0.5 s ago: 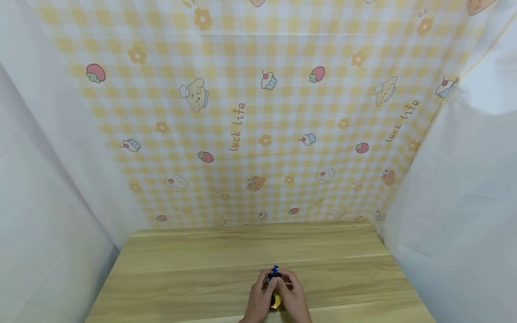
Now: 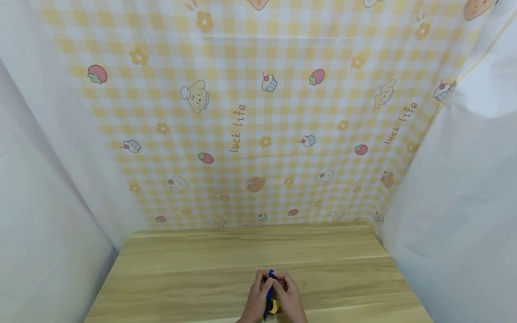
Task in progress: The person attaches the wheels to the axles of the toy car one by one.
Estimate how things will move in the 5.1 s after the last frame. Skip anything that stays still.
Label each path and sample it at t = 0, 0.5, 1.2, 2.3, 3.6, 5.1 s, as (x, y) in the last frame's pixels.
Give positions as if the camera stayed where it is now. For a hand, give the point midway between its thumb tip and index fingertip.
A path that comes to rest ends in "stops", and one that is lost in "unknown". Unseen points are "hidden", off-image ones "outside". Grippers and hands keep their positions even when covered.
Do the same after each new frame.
blue and yellow toy car: (271, 294) (267, 297) (265, 299) (265, 299) (258, 283) (264, 284)
left hand: (269, 279) (265, 278) (265, 279) (261, 278) (250, 268) (256, 287)
right hand: (269, 281) (268, 281) (266, 279) (266, 282) (257, 292) (260, 294)

